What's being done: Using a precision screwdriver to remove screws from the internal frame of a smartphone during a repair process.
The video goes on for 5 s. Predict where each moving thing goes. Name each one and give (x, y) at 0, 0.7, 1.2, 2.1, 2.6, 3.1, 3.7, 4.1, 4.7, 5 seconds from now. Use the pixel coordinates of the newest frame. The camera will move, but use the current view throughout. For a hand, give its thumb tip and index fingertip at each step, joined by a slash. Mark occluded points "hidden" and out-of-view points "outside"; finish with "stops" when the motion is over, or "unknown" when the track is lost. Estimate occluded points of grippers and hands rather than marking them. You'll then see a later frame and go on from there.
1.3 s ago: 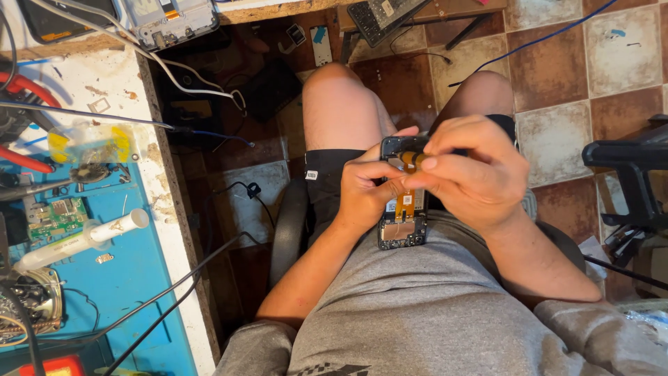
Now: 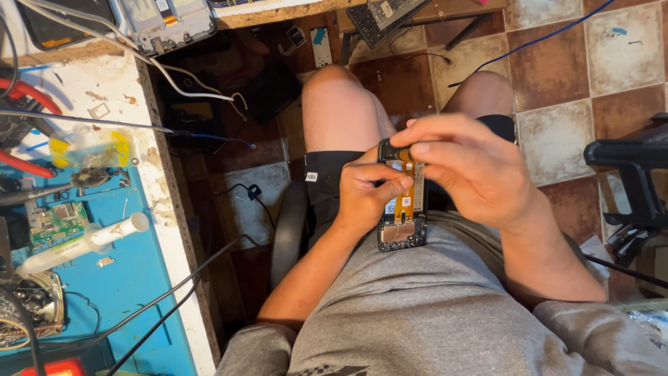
gold precision screwdriver: (413, 155) (414, 160) (423, 154) (433, 161) (448, 139) (485, 134) (495, 135) (494, 135) (469, 151) (454, 159)
left hand: (412, 178)/(411, 180) (413, 177)/(413, 179) (413, 179)/(412, 180) (414, 179)/(413, 178) (415, 178)/(416, 177) (414, 173)/(418, 163) (408, 171)/(408, 166) stops
right hand: (422, 173)/(414, 148) (431, 170)/(426, 151) (432, 170)/(428, 151) (447, 173)/(437, 154) (460, 137)/(458, 115) (504, 134)/(541, 82) (504, 132)/(547, 88) (502, 134)/(540, 96) (482, 158)/(485, 140) (452, 170)/(463, 159)

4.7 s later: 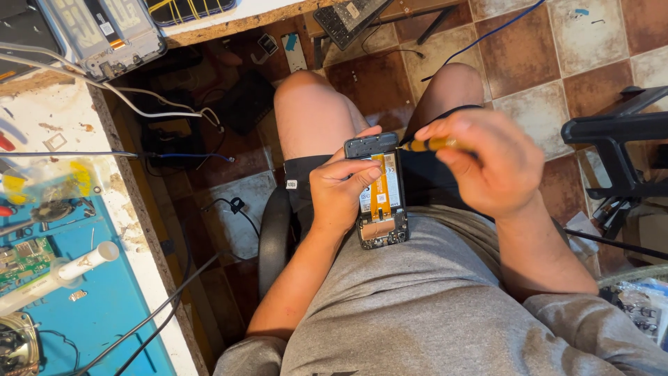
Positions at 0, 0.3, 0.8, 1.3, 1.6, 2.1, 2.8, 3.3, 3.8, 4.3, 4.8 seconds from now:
gold precision screwdriver: (430, 144) (417, 153) (421, 153) (419, 152) (425, 150) (420, 150) (434, 152) (423, 151) (433, 147) (446, 138) (447, 144)
right hand: (443, 150)/(444, 132) (417, 164)/(424, 152) (431, 154)/(429, 141) (437, 160)/(427, 148) (439, 153)/(434, 139) (432, 157)/(429, 141) (447, 153)/(442, 128) (435, 165)/(436, 147) (444, 159)/(443, 132) (457, 137)/(455, 117) (461, 151)/(485, 99)

